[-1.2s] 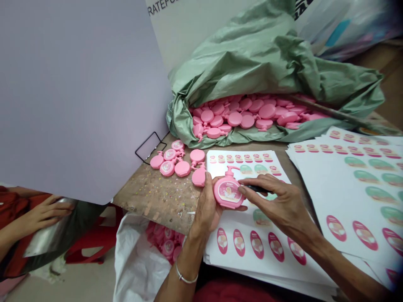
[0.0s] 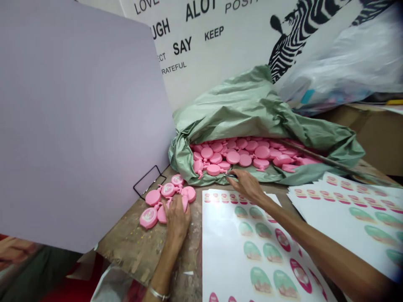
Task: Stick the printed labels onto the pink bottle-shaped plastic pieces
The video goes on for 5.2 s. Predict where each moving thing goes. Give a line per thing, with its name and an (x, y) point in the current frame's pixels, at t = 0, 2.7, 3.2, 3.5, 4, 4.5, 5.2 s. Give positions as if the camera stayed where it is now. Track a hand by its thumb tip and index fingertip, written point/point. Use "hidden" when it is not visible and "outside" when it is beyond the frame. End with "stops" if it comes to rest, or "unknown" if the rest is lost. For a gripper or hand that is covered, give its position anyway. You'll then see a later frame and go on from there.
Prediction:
pink plastic bottle piece: hidden (229, 248) (231, 248) (230, 248) (243, 258) (244, 257) (243, 262)
black tweezers: (232, 175) (268, 277) (270, 282) (292, 277) (277, 262) (277, 261) (254, 237)
round pink printed label: hidden (246, 281) (246, 281) (257, 273) (244, 258) stops
left hand: (186, 205)/(186, 197) (235, 240)/(233, 233) (236, 240)/(235, 235) (234, 239)/(233, 231) (224, 233)/(244, 234) (224, 233)/(243, 233) (233, 250)/(230, 239)
right hand: (230, 179)/(230, 176) (262, 274)/(262, 273) (259, 278)/(265, 281) (266, 270)/(271, 267) (260, 257)/(254, 247) (258, 256)/(253, 245) (240, 247)/(254, 215)

